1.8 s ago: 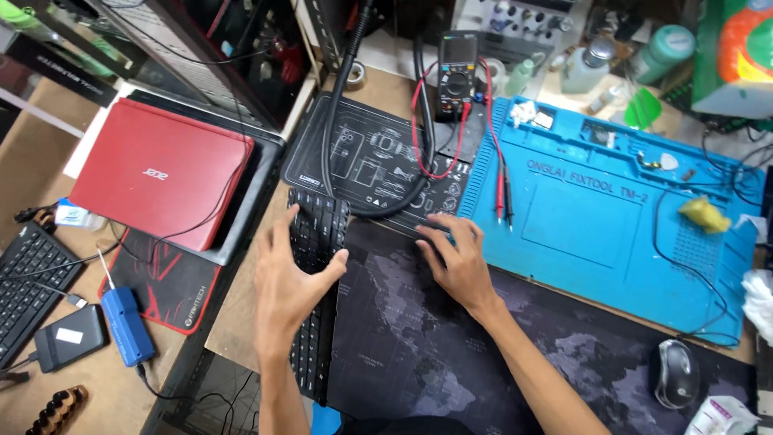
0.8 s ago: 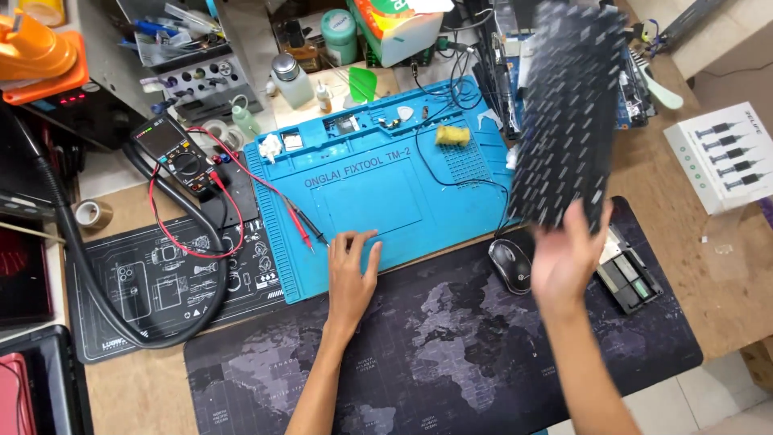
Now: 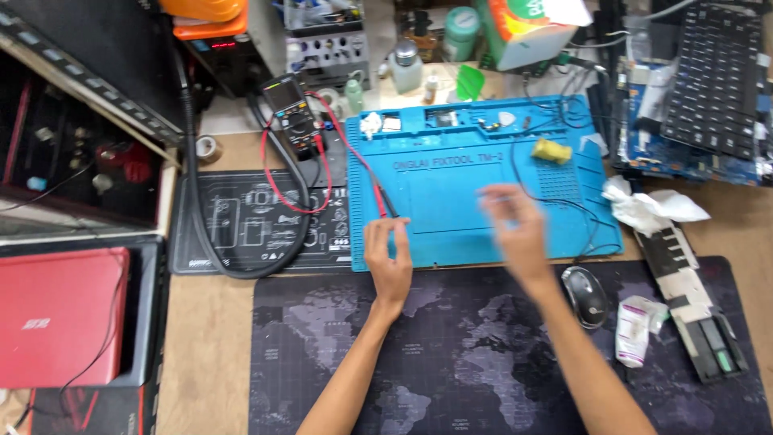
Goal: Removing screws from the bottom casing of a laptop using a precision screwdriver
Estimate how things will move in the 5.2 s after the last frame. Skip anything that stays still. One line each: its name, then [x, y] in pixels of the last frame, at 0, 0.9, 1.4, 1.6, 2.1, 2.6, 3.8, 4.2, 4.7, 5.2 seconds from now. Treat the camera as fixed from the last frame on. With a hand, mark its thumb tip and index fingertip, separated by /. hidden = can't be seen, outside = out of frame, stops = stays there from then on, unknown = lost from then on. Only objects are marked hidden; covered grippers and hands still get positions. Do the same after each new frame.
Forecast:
red and black multimeter probes: [384, 203] [322, 210] [320, 204] stops
red Acer laptop: [51, 320] [51, 320] [51, 320] [51, 320] [78, 308] [75, 308] [48, 311] [37, 319] [44, 326] [39, 312]
black Acer laptop: [140, 314] [140, 314] [140, 314] [140, 314] [140, 314] [140, 314] [118, 312] [126, 308] [140, 323] [165, 341]
left hand: [398, 224]/[411, 227] [307, 241]/[302, 213] [146, 310]/[131, 301] [131, 348]/[120, 362] [113, 377]/[111, 376] [99, 367]/[113, 367] [57, 380]/[69, 387] [26, 402]/[38, 413] [17, 418]/[31, 419] [66, 374]/[69, 374]
right hand: [481, 200]/[480, 192] [307, 245]/[309, 202] [293, 254]/[287, 234] [191, 312]/[175, 299] [137, 262]/[108, 246] [128, 280]/[108, 256] [90, 329]/[110, 313] [107, 335]/[129, 316] [135, 354]/[170, 327] [191, 364]/[222, 329]

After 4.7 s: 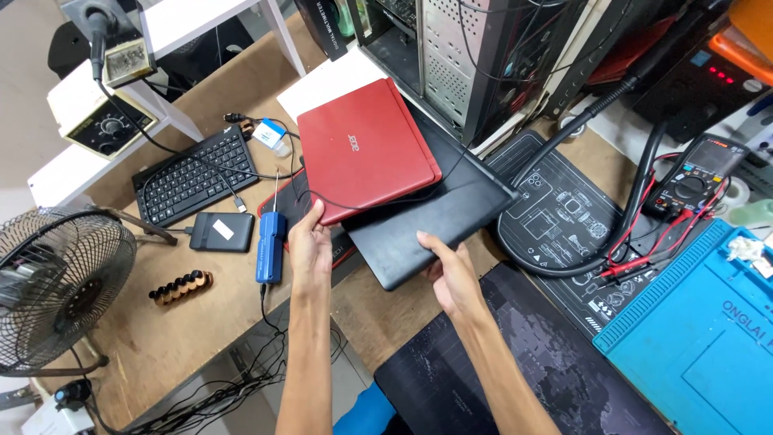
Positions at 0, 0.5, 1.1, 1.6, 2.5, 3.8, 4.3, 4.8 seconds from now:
red Acer laptop: [365, 147] [352, 128] [353, 127] [341, 129] stops
black Acer laptop: [425, 211] [452, 251] [519, 312] [591, 351] outside [665, 430] [700, 432] [693, 418]
left hand: [325, 196]/[326, 202] [337, 183]/[337, 185] [350, 195]/[346, 195] [435, 223]/[417, 196] outside [628, 322]/[604, 291] [638, 318]/[626, 297] [618, 320]/[621, 295]
right hand: [416, 233]/[433, 231] [474, 296]/[492, 286] [599, 379]/[600, 357] outside outside outside outside outside

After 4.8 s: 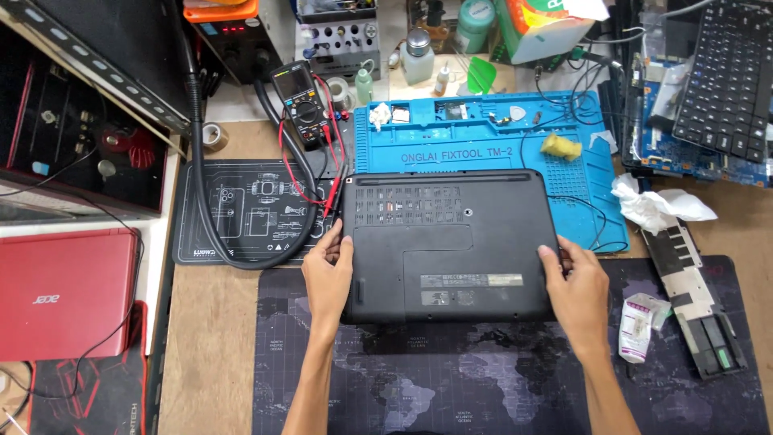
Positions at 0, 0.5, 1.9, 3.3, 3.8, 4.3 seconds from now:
precision screwdriver: hidden hidden hidden [601, 172] [614, 143] [604, 132]
left hand: [348, 241]/[339, 221] [375, 252]/[365, 226] [355, 194]/[363, 174] [367, 205]/[376, 184] [426, 241]/[419, 204] [426, 238]/[420, 202]
right hand: [546, 249]/[560, 239] [520, 267]/[548, 240] [435, 227]/[437, 203] [607, 169]/[638, 166] [624, 137]/[656, 122] [600, 112]/[636, 104]

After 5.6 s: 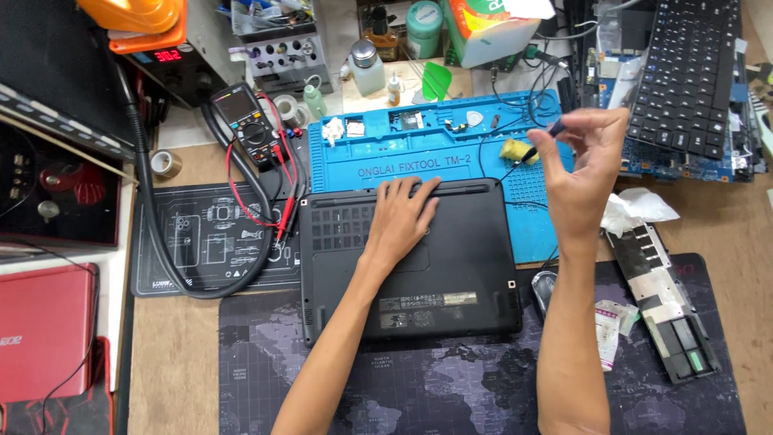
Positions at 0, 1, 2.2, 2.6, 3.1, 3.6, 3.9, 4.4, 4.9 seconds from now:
left hand: [436, 202]/[439, 182] [429, 198]/[433, 183] [337, 154]/[337, 145] [330, 157]/[337, 146] [330, 128]/[326, 122] [329, 148]/[326, 126] [339, 160]/[337, 134] [413, 203]/[412, 184] [409, 203]/[410, 183]
right hand: [541, 124]/[571, 118] [548, 125]/[565, 114] [562, 121]/[582, 117] [571, 120]/[592, 114] [569, 119]/[592, 112] [563, 127]/[583, 122] [555, 131]/[566, 120] [543, 131]/[560, 123] [542, 130]/[563, 120]

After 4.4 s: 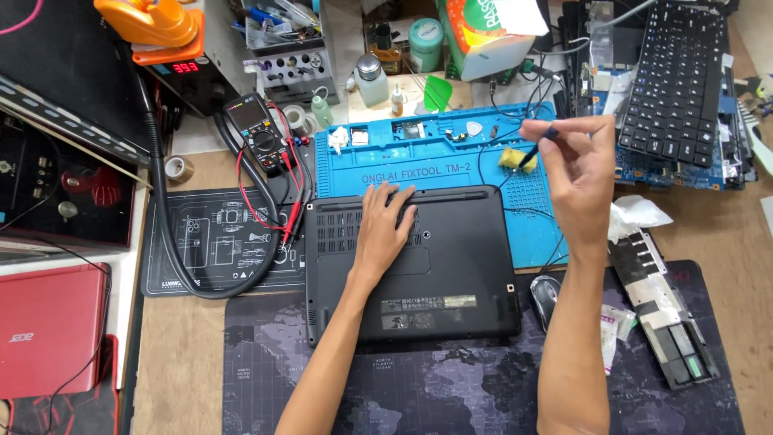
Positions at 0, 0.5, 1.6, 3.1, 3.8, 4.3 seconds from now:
precision screwdriver: [534, 151] [527, 154] [525, 152] [470, 182] [476, 198] [478, 197]
left hand: [415, 207]/[414, 189] [411, 208]/[412, 188] [412, 208]/[412, 188] [408, 209]/[409, 208] [403, 203]/[404, 204] [411, 186]/[416, 184]
right hand: [536, 137]/[552, 129] [536, 136]/[554, 126] [539, 141]/[553, 130] [493, 171]/[527, 160] [494, 184]/[525, 169] [495, 182]/[524, 167]

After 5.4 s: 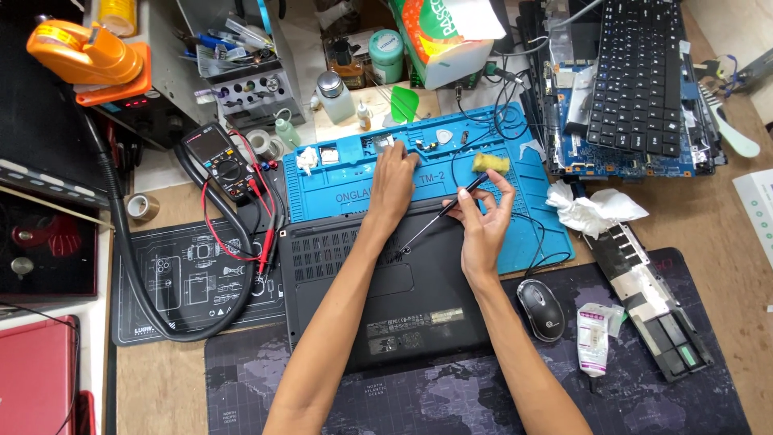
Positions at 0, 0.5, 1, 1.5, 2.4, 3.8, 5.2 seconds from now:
precision screwdriver: [449, 208] [448, 209] [448, 209] [447, 208] [443, 209] [441, 215] [384, 205]
small crumpled white tissue: [307, 160] [307, 160] [307, 160] [307, 160] [305, 154] [464, 134] [453, 134]
left hand: [403, 174]/[416, 167] [393, 175]/[413, 169] [385, 176]/[404, 171] [393, 192]/[407, 198] [310, 160]/[312, 161] [332, 143]/[327, 137] [371, 228]/[387, 230]
right hand: [465, 192]/[492, 172] [462, 193]/[489, 172] [461, 194]/[488, 173] [461, 193]/[488, 172] [460, 193]/[487, 173] [459, 194]/[485, 173] [444, 145]/[444, 143]

